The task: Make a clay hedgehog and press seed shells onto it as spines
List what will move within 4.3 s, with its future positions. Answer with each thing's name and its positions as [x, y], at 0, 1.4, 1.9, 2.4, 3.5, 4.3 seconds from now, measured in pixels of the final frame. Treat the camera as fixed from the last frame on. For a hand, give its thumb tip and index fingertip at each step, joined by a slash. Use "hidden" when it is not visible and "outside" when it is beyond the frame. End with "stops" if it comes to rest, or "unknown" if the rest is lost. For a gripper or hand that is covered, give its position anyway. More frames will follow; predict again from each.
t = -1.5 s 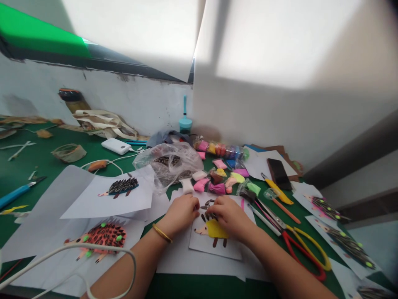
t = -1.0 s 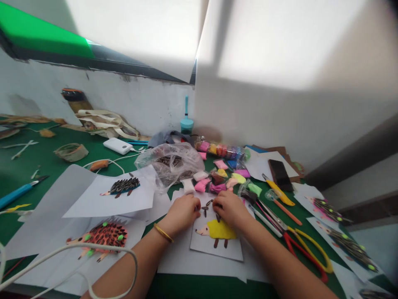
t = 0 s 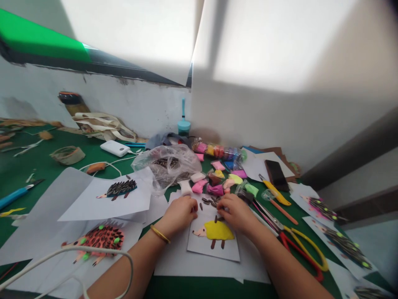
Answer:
left hand: [195, 215]/[196, 212] [195, 214]/[196, 213] [196, 215]/[196, 212] [196, 215]/[196, 213] [196, 214]/[196, 213] [204, 221]/[203, 219]
right hand: [220, 210]/[218, 211] [221, 208]/[213, 198] [216, 221]/[211, 221] stops

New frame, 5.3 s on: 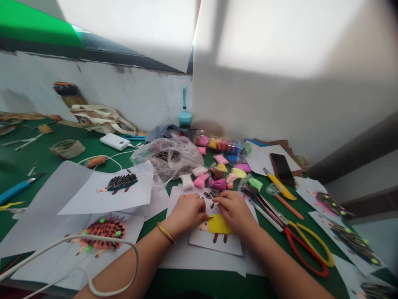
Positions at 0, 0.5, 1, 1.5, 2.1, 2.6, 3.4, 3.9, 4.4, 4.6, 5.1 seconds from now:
right hand: [220, 204]/[212, 202] [219, 203]/[217, 205] [216, 220]/[212, 222] [214, 219]/[211, 222] [215, 221]/[212, 223] [217, 221]/[215, 223] [219, 213]/[217, 218] [219, 219]/[213, 219] [216, 219]/[213, 221] stops

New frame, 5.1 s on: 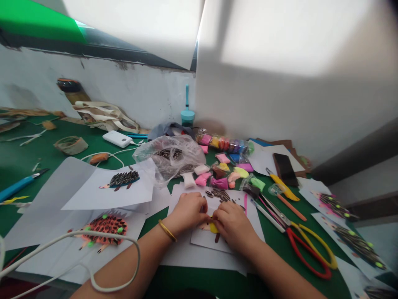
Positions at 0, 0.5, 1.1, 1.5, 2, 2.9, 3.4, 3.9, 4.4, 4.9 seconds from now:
dark sunflower seed shell: hidden hidden hidden hidden hidden [221, 197] [217, 218] [213, 222] stops
right hand: [216, 218]/[215, 221] [215, 219]/[214, 220] [220, 216]/[215, 214] [218, 218]/[214, 218] [219, 214]/[214, 214] [227, 203]/[223, 199] [225, 217]/[219, 218] [219, 221]/[215, 222] stops

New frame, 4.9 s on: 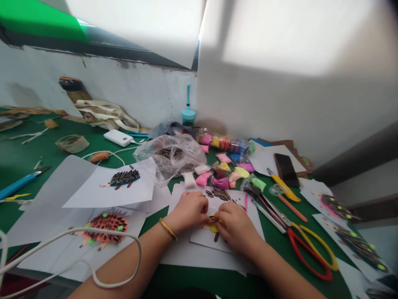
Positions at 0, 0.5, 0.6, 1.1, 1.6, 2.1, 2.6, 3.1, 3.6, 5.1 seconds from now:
dark sunflower seed shell: hidden hidden hidden [223, 199] [223, 200] [221, 211] [214, 221] stops
left hand: [210, 221]/[204, 212] [210, 221]/[204, 212] [210, 218]/[204, 211] [205, 213]/[204, 206] [205, 212]/[204, 205] [204, 210]/[204, 204] [204, 210]/[204, 204] [204, 210]/[203, 204] [204, 208]/[203, 204] [210, 222]/[206, 210]
right hand: [217, 220]/[216, 222] [226, 206]/[224, 206] [228, 201]/[225, 201] [225, 200]/[226, 202] [227, 201]/[225, 201] [225, 210]/[221, 212] [218, 221]/[219, 224] [215, 220]/[218, 226] [219, 223]/[222, 223] [217, 219]/[220, 221]

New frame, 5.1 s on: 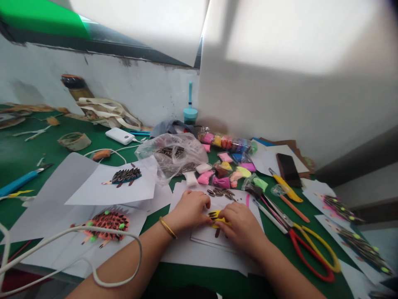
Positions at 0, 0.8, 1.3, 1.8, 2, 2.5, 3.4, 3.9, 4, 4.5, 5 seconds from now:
dark sunflower seed shell: hidden [229, 194] [218, 223] [215, 223] stops
dark sunflower seed shell: hidden hidden hidden hidden hidden hidden hidden hidden [235, 202] [235, 199] [218, 208]
left hand: [211, 221]/[208, 209] [205, 207]/[207, 204] [204, 209]/[206, 204] [204, 208]/[206, 204] [208, 209]/[206, 205] [210, 223]/[206, 209] [211, 225]/[206, 209] [211, 224]/[205, 209] [212, 219]/[205, 208] [205, 205]/[208, 204] [205, 207]/[210, 207]
right hand: [219, 219]/[222, 221] [233, 197]/[229, 199] [220, 223]/[218, 227] [217, 222]/[218, 226] [217, 222]/[218, 227] [217, 225]/[219, 225] [218, 222]/[219, 226] [222, 219]/[224, 222] [232, 206]/[230, 209] [238, 200]/[235, 202] [223, 206]/[219, 208]

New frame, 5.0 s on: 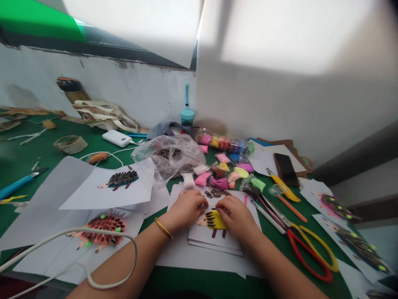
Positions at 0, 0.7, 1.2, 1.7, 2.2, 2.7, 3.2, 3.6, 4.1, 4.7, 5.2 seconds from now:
left hand: [203, 209]/[207, 208] [205, 212]/[204, 209] [205, 213]/[205, 210] [205, 212]/[206, 211] [203, 210]/[207, 210] [200, 209]/[210, 212] [197, 209]/[211, 212] [198, 211]/[210, 213] [198, 211]/[210, 213] [198, 202]/[208, 201] [202, 200]/[202, 201]
right hand: [220, 207]/[217, 210] [218, 209]/[215, 212] [217, 209]/[215, 212] [217, 209]/[215, 212] [216, 210]/[213, 212] [216, 210]/[213, 212] [218, 210]/[214, 212] [217, 210]/[213, 213] [216, 209]/[213, 213] [224, 205]/[218, 205] [227, 203]/[222, 203]

